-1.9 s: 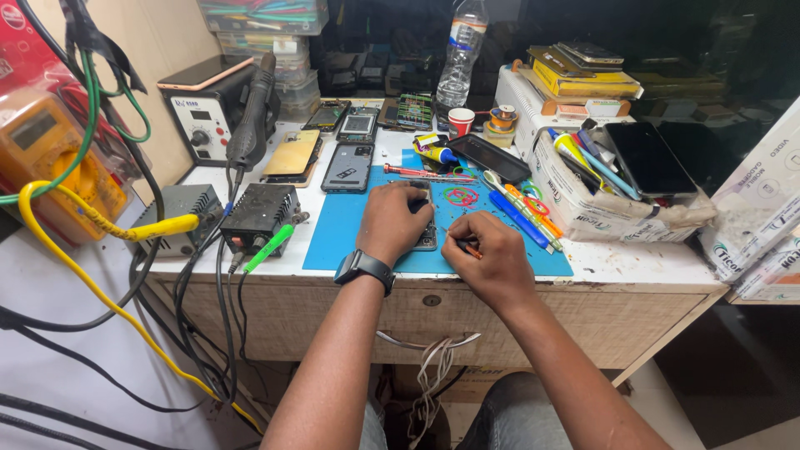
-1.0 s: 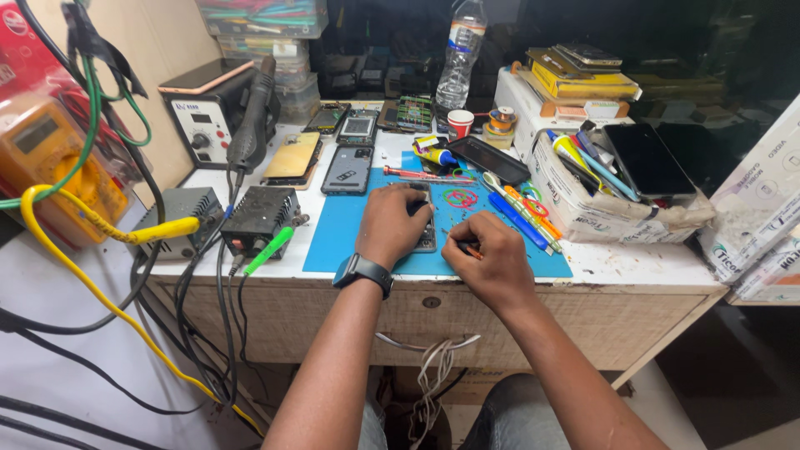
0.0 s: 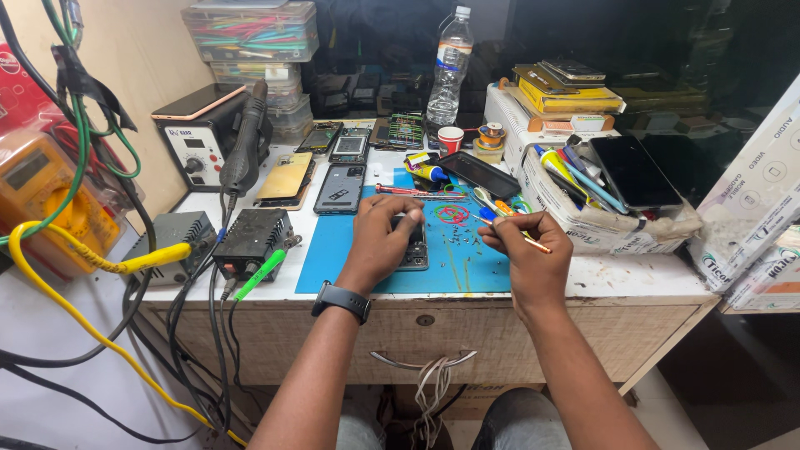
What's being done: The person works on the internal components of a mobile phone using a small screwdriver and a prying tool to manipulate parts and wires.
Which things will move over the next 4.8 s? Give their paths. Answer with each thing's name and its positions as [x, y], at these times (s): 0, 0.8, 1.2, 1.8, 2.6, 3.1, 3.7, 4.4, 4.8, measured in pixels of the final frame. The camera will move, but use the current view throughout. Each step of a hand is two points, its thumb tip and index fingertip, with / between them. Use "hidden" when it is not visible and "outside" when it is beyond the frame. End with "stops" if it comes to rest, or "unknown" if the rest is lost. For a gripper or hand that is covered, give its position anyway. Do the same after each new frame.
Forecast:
small orange and black screwdriver: [522, 236] [509, 241] [466, 261] [457, 257] [459, 260] [460, 264] [459, 261] stops
left hand: [418, 215]/[421, 216] [423, 228]/[404, 210] [422, 228]/[406, 211] [416, 224]/[398, 204] [420, 224]/[402, 204] stops
right hand: [501, 219]/[507, 222] [475, 233]/[482, 228] [445, 259]/[455, 253] [441, 256]/[444, 246] [440, 255]/[446, 245] [441, 258]/[449, 251] [439, 257]/[442, 248] [441, 251]/[444, 245] [441, 250]/[446, 242]

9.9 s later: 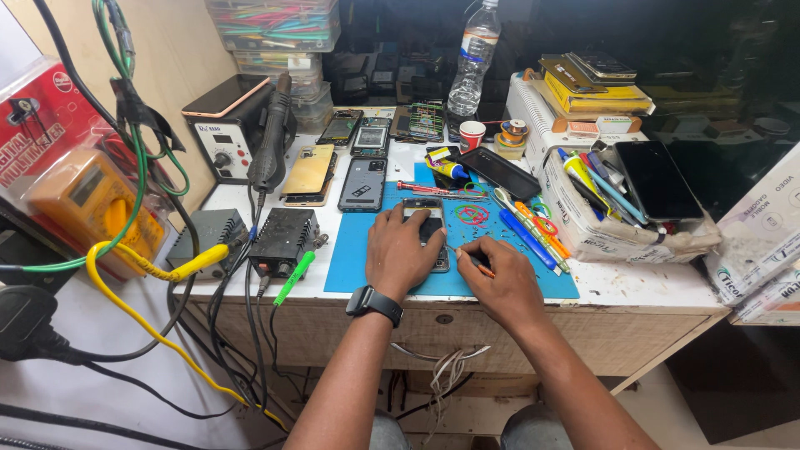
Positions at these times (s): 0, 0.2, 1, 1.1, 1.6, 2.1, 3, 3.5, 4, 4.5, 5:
small orange and black screwdriver: [478, 265] [480, 269] [481, 267] [482, 267] [499, 265] [518, 260] [480, 250] [477, 254] [476, 253] [474, 249] [495, 246]
left hand: [443, 234]/[427, 211] [443, 231]/[426, 209] [438, 240]/[447, 224] [443, 250]/[451, 232] [443, 246]/[444, 241] [431, 220]/[433, 227] [434, 230]/[430, 218] [434, 231]/[429, 218] [434, 231]/[428, 218] [443, 248]/[428, 220] [449, 230]/[404, 192]
right hand: [460, 256]/[467, 254] [458, 259]/[467, 256] [462, 257]/[468, 254] [462, 258]/[469, 254] [475, 250]/[477, 248] [499, 239]/[497, 240] [457, 245]/[460, 240] [455, 247]/[459, 244] [455, 243]/[461, 242] [455, 241]/[458, 239] [474, 230]/[476, 231]

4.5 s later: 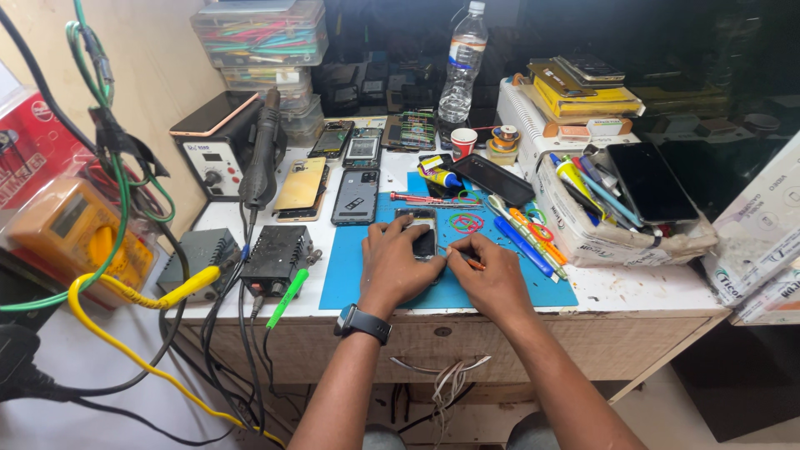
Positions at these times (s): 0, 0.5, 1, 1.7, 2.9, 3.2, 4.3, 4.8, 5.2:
small orange and black screwdriver: [471, 260] [492, 257] [495, 259] [492, 260] [480, 258] stops
orange utility knife: [539, 236] [539, 236] [539, 236] [539, 236] [539, 236] [539, 236] [539, 226] [519, 154] [498, 202]
left hand: [440, 260]/[424, 231] [445, 240]/[399, 204] [426, 233]/[405, 216] [441, 237]/[420, 217] [447, 242]/[386, 206] [429, 260]/[393, 208] [421, 255]/[425, 246] [439, 252]/[434, 248] [431, 243]/[428, 243]
right hand: [451, 252]/[455, 250] [470, 242]/[472, 242] [471, 245]/[473, 247] [467, 247]/[469, 247] [474, 233]/[485, 209] [528, 192]/[525, 188] [520, 218]/[530, 205] [511, 143]/[523, 132] [497, 212]/[493, 208]

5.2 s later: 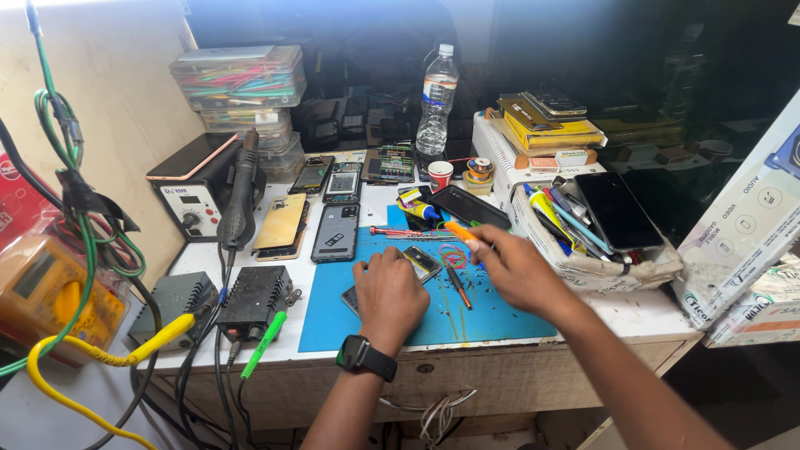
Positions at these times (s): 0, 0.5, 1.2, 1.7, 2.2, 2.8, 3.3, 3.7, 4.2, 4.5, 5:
small orange and black screwdriver: [458, 285] [458, 285] [458, 285] [458, 285] [458, 285] [449, 274] [463, 263] stops
orange utility knife: [469, 240] [451, 278] [470, 271] [488, 233] [508, 236] stops
yellow T7000 glue tube: [545, 211] [545, 211] [545, 211] [545, 211] [545, 211] [545, 211] [545, 211] [581, 184] stops
right hand: [472, 245]/[468, 240] [451, 282]/[454, 293] [474, 274]/[456, 276] [498, 218]/[501, 202] [479, 251]/[471, 244] [456, 305]/[455, 293] [505, 243]/[513, 220] [573, 199]/[596, 174] [564, 255]/[575, 189] [561, 202]/[588, 164] [577, 208]/[593, 162]

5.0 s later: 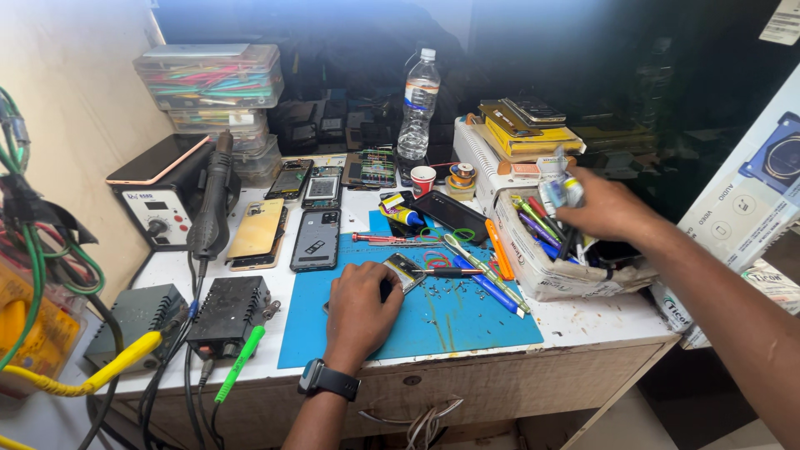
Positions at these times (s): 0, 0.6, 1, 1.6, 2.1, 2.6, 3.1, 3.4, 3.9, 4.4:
orange utility knife: [499, 250] [499, 250] [499, 250] [499, 250] [499, 250] [499, 250] [499, 250] [488, 235] [474, 214] [434, 264]
yellow T7000 glue tube: [569, 189] [554, 216] [554, 216] [554, 216] [551, 217] [562, 221] stops
black smartphone: hidden [589, 217] [624, 201] [582, 195] [588, 209] [593, 226] stops
right hand: [559, 215]/[575, 170] [579, 242]/[609, 219] [626, 193]/[636, 161] [566, 224]/[565, 219] [540, 221]/[543, 205] [561, 192]/[559, 181] [491, 259]/[493, 256] [498, 245]/[497, 245] [493, 233]/[495, 226] [448, 257]/[428, 266]

